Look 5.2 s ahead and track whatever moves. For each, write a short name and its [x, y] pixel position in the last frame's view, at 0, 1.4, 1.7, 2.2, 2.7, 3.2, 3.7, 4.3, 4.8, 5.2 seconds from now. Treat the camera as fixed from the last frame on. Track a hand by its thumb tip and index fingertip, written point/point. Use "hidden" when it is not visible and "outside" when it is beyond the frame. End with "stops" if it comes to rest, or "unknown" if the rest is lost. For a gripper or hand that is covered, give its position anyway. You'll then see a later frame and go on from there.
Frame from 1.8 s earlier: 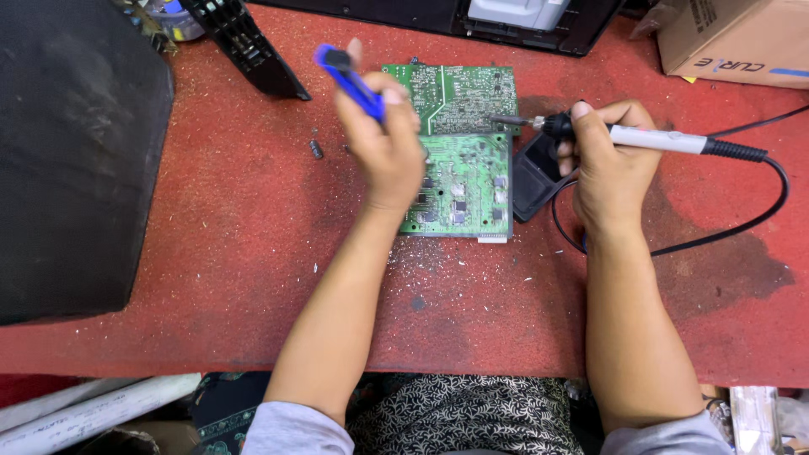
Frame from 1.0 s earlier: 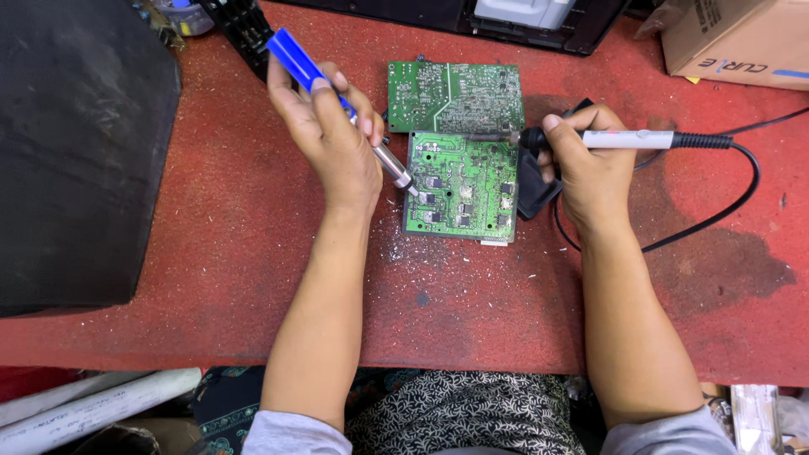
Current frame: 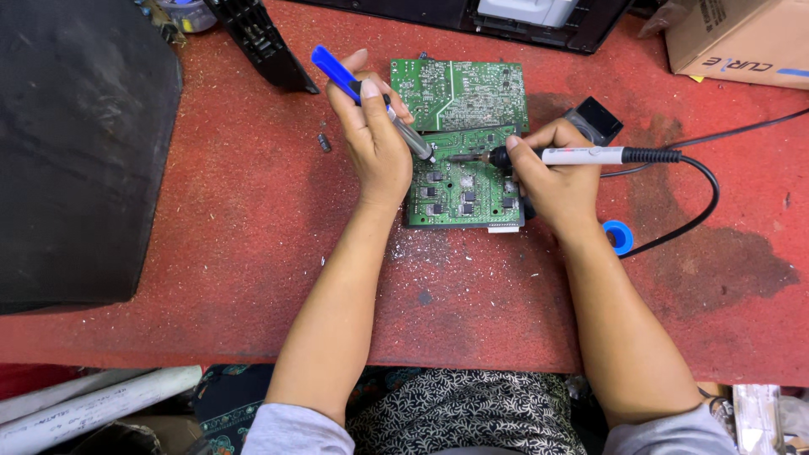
blue and silver desoldering pump: [379, 107] [376, 106] [369, 106] [366, 106] [363, 107] [363, 107] [364, 108] stops
white and black soldering iron: [562, 155] [550, 148] [542, 144] [544, 137] [543, 140] [540, 143] [544, 142] [555, 134] [554, 143] [557, 137]
left hand: [366, 85]/[365, 62] [362, 84]/[364, 60] [351, 83]/[350, 58] [346, 85]/[347, 59] [342, 87]/[343, 61] [349, 86]/[340, 61] [351, 87]/[344, 63] [351, 88]/[345, 65] stops
right hand: [510, 138]/[527, 156] [490, 143]/[511, 154] [484, 140]/[504, 151] [487, 134]/[511, 150] [486, 135]/[511, 151] [484, 137]/[509, 152] [485, 137]/[512, 152] [495, 128]/[518, 146] [488, 143]/[510, 149] [495, 133]/[515, 147]

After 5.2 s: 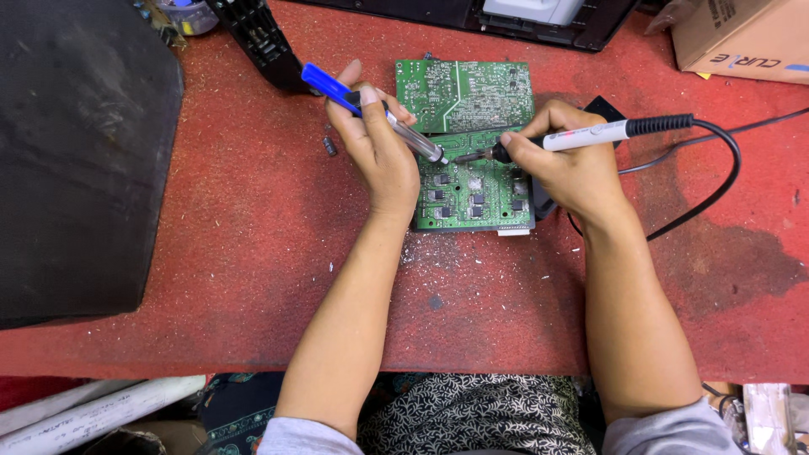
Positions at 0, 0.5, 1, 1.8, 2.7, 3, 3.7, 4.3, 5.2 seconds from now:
blue and silver desoldering pump: [378, 115] [386, 115] [393, 112] [359, 119] [390, 104] [394, 106] [357, 110] [379, 108] [397, 111]
white and black soldering iron: [569, 139] [584, 119] [623, 114] [632, 146] [619, 155] [626, 149] [621, 153] [589, 159] [550, 177]
left hand: [364, 95]/[356, 72] [376, 96]/[368, 71] [400, 87]/[374, 62] [326, 79]/[298, 51] [392, 86]/[368, 53] [398, 86]/[382, 51] [351, 95]/[333, 66] [381, 92]/[375, 63] [406, 94]/[397, 60]
right hand: [505, 135]/[526, 149] [523, 108]/[544, 129] [566, 87]/[575, 105] [592, 118]/[606, 146] [573, 135]/[575, 143] [586, 129]/[596, 134] [580, 130]/[586, 140] [541, 142]/[546, 152] [507, 166]/[506, 146]

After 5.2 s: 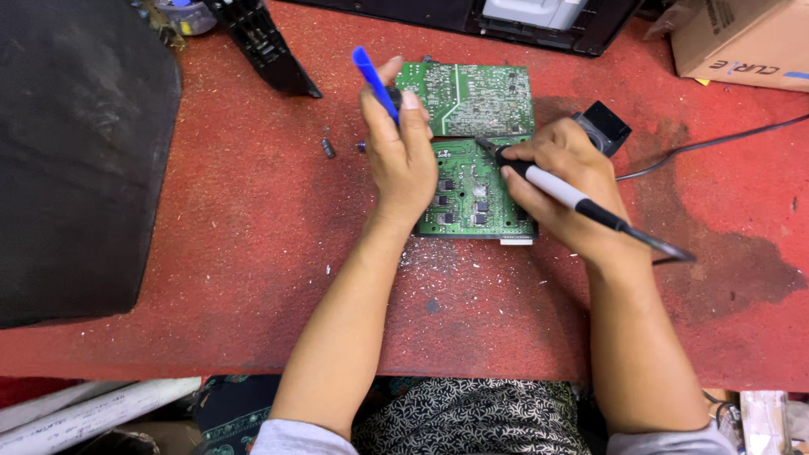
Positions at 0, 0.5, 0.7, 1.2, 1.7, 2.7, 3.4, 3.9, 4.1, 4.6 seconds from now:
white and black soldering iron: [547, 183] [543, 164] [569, 153] [608, 152] [616, 147] [628, 155] [598, 161] [599, 161] [598, 161] [583, 156]
left hand: [404, 98]/[395, 64] [404, 98]/[393, 66] [400, 98]/[391, 67] [399, 97]/[390, 67] [389, 99]/[379, 68] [404, 108]/[387, 79] [406, 103]/[389, 75] [407, 105]/[391, 73] [408, 105]/[390, 74] [393, 101]/[376, 73]
right hand: [504, 171]/[504, 151] [499, 158]/[502, 145] [519, 145]/[528, 142] [557, 135]/[560, 159] [577, 121]/[568, 146] [580, 127]/[590, 150] [546, 137]/[556, 157] [548, 136]/[555, 157] [545, 138]/[556, 161] [526, 136]/[542, 157]

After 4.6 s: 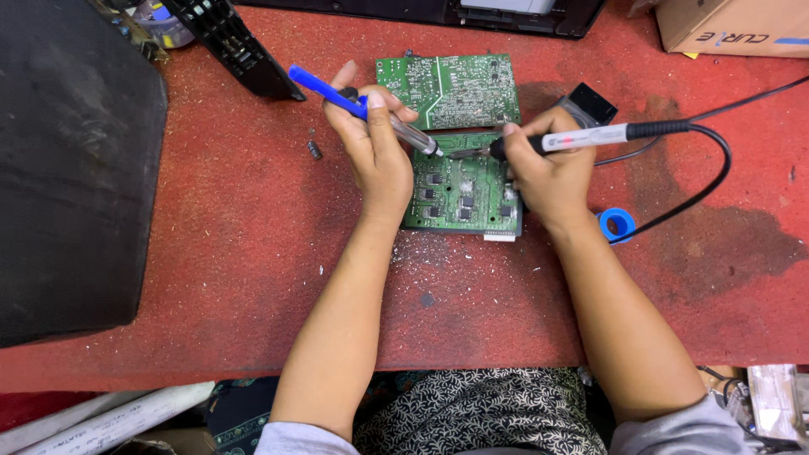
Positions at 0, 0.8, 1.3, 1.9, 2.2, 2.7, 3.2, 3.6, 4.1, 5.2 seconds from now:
blue and silver desoldering pump: [368, 114] [372, 114] [374, 113] [375, 113] [375, 112] [375, 112] [376, 112] [366, 113] [350, 116] [365, 117]
left hand: [369, 98]/[352, 72] [375, 99]/[359, 72] [378, 98]/[363, 70] [380, 99]/[363, 70] [380, 99]/[365, 71] [380, 98]/[365, 70] [382, 101]/[367, 72] [370, 101]/[354, 73] [311, 100]/[340, 81] [348, 100]/[372, 95]
right hand: [508, 124]/[525, 144] [526, 124]/[537, 144] [520, 126]/[535, 144] [516, 128]/[530, 148] [516, 127]/[529, 148] [517, 128]/[530, 148] [512, 127]/[524, 151] [506, 124]/[523, 148] [502, 127]/[520, 151] [519, 127]/[527, 137]

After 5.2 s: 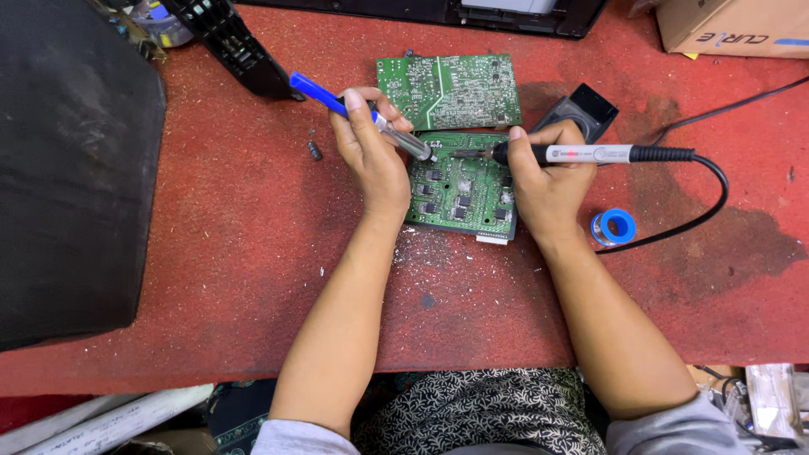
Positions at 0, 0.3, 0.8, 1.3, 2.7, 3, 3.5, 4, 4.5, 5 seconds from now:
blue and silver desoldering pump: [367, 118] [367, 117] [365, 117] [365, 115] [356, 122] [345, 128] [349, 107] [393, 111] [431, 120] [440, 124]
white and black soldering iron: [569, 153] [567, 152] [564, 140] [559, 137] [643, 135] [634, 137] [629, 137] [646, 129] [642, 206] [629, 209]
left hand: [350, 100]/[374, 95] [351, 99]/[375, 94] [337, 101]/[365, 91] [333, 97]/[363, 89] [268, 99]/[366, 114] [264, 100]/[365, 134] [335, 77]/[303, 30] [367, 80]/[402, 53] [435, 101]/[460, 90] [439, 103]/[470, 93]
right hand: [520, 127]/[529, 138] [519, 127]/[528, 138] [510, 123]/[519, 136] [505, 121]/[523, 147] [588, 100]/[591, 118] [578, 106]/[583, 122] [579, 105]/[589, 132] [599, 102]/[604, 139] [583, 174]/[594, 194] [572, 180]/[580, 192]

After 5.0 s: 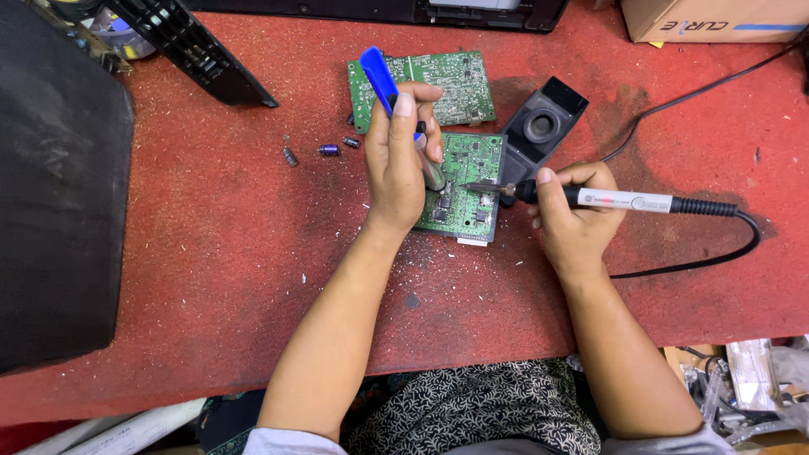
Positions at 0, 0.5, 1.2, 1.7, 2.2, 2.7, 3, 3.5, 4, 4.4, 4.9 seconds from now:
blue and silver desoldering pump: [407, 124] [419, 130] [419, 130] [420, 131] [422, 131] [421, 130] [424, 132] [430, 141] [407, 150] [415, 150] [396, 149]
white and black soldering iron: [600, 198] [606, 199] [599, 197] [598, 188] [594, 167] [589, 166] [587, 170] [585, 173] [581, 177] [579, 189] [585, 170]
left hand: [404, 103]/[435, 92] [419, 106]/[445, 105] [421, 107]/[445, 106] [420, 106]/[445, 106] [422, 110]/[446, 104] [420, 110]/[446, 103] [424, 112]/[450, 105] [433, 124]/[455, 115] [397, 132]/[422, 116] [401, 135]/[430, 115] [370, 135]/[397, 104]
right hand: [544, 172]/[553, 184] [552, 173]/[562, 195] [546, 170]/[556, 192] [544, 167]/[558, 189] [537, 157]/[547, 169] [531, 156]/[543, 169] [531, 159]/[543, 172] [532, 160]/[543, 174] [531, 161]/[541, 176] [530, 168]/[542, 184] [539, 157]/[549, 174]

